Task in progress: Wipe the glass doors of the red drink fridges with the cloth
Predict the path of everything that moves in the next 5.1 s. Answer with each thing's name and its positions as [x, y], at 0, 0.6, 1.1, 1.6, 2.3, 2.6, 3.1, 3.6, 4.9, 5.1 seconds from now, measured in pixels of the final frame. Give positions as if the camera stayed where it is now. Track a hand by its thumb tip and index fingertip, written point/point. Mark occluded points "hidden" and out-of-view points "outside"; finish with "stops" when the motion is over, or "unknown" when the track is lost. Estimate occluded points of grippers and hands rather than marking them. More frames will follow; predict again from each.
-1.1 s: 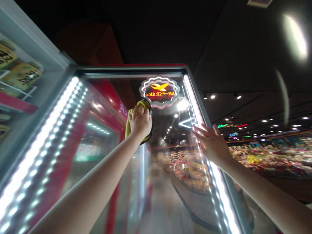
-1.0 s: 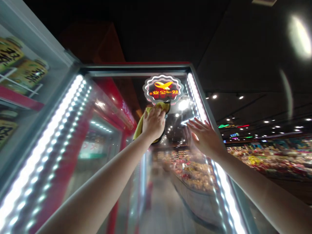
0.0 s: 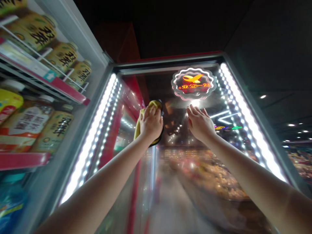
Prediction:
yellow cloth with black trim: [150, 120] [142, 123] [129, 116] [111, 125] [95, 131] [105, 115] [114, 113] [125, 111] [181, 117] [165, 109]
left hand: [161, 116]/[161, 108] [152, 121]/[154, 112] [139, 113]/[140, 106] [117, 120]/[116, 115] [108, 128]/[107, 121] [116, 110]/[115, 105] [122, 107]/[122, 103] [134, 105]/[134, 101] [194, 121]/[199, 113] [180, 106]/[179, 99]
right hand: [189, 118]/[184, 109] [166, 120]/[160, 113] [155, 122]/[149, 116] [155, 130]/[149, 124] [148, 131]/[141, 126] [152, 130]/[144, 126] [169, 128]/[161, 125] [174, 121]/[168, 118] [210, 125]/[196, 121] [218, 127]/[205, 122]

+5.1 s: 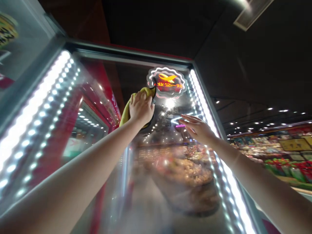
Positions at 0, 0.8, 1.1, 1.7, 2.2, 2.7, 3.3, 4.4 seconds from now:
yellow cloth with black trim: [138, 107] [181, 119] [182, 108] [191, 130] [177, 127] [160, 130] [132, 121] [88, 136]
left hand: [154, 105]/[153, 98] [196, 121]/[197, 117] [195, 107]/[195, 103] [206, 131]/[207, 125] [189, 127]/[190, 122] [172, 131]/[173, 124] [145, 122]/[146, 113] [108, 128]/[109, 116]
right hand: [187, 126]/[177, 122] [207, 131]/[194, 128] [209, 134]/[197, 131] [224, 135]/[211, 135] [210, 131]/[199, 129] [188, 127]/[178, 124] [161, 131]/[152, 124] [147, 134]/[138, 126]

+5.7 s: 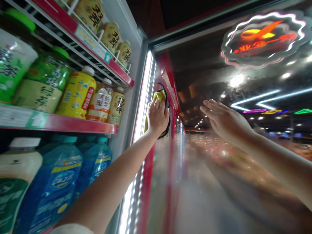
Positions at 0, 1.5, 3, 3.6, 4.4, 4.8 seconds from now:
yellow cloth with black trim: [158, 112] [144, 118] [179, 118] [197, 131] [227, 134] [236, 115]
left hand: [169, 109]/[167, 100] [154, 117]/[152, 108] [194, 115]/[191, 104] [214, 133]/[219, 119] [214, 121]/[217, 109] [212, 132]/[214, 120]
right hand: [210, 116]/[200, 108] [203, 131]/[196, 128] [242, 119]/[231, 118] [248, 125]/[234, 121] [226, 133]/[216, 114] [231, 119]/[221, 105]

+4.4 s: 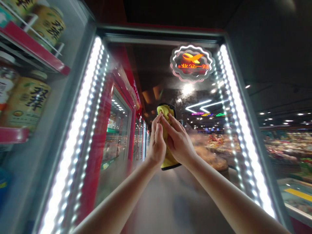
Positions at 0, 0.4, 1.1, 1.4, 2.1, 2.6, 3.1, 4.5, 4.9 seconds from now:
yellow cloth with black trim: [168, 135] [176, 120] [195, 133] [207, 120] [216, 122] [231, 136] [234, 136] [242, 93] [258, 148]
left hand: [157, 125]/[162, 114] [155, 135]/[159, 124] [162, 141]/[166, 125] [173, 143]/[178, 126] [175, 145]/[177, 127] [190, 151]/[202, 136] [201, 156]/[208, 139] stops
right hand: [168, 134]/[161, 119] [173, 123]/[167, 111] [184, 133]/[179, 120] [196, 121]/[194, 109] [204, 123]/[203, 111] [220, 135]/[220, 122] [224, 135]/[222, 122] [232, 97]/[228, 87] [246, 147]/[240, 134]

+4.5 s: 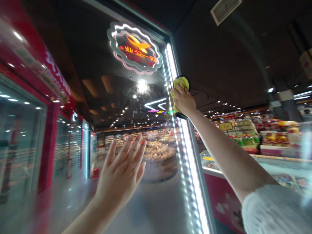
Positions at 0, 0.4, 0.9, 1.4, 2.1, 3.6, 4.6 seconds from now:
yellow cloth with black trim: [181, 96] [191, 140] [173, 124] [165, 128] [177, 135] [155, 141] [136, 150]
left hand: [145, 162]/[148, 141] [146, 162]/[150, 141] [147, 163]/[150, 142] [146, 165]/[149, 144] [133, 180]/[138, 158] [133, 175]/[143, 159] [78, 209]/[79, 180]
right hand: [174, 98]/[171, 89] [184, 141]/[180, 130] [167, 124]/[164, 112] [158, 127]/[153, 115] [171, 134]/[169, 122] [149, 130]/[143, 124] [122, 147]/[115, 132]

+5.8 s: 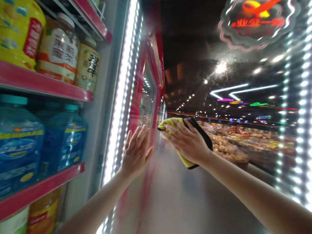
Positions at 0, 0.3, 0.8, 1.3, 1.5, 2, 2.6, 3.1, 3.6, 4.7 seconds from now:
yellow cloth with black trim: [186, 139] [174, 122] [161, 131] [150, 147] [150, 134] [147, 120] [139, 145] [139, 153] [141, 153] [177, 157]
left hand: [152, 146]/[151, 130] [147, 146]/[145, 128] [131, 153]/[129, 135] [119, 163]/[113, 146] [115, 166]/[111, 148] [110, 167]/[106, 147] [113, 165]/[110, 146] [106, 170]/[107, 150] [103, 175]/[105, 156] [136, 173]/[136, 155]
right hand: [171, 139]/[160, 130] [160, 122]/[152, 110] [148, 131]/[140, 122] [136, 150]/[125, 145] [135, 136]/[127, 133] [132, 120]/[127, 118] [123, 149]/[117, 148] [122, 158]/[117, 157] [126, 156]/[120, 152] [165, 159]/[154, 150]

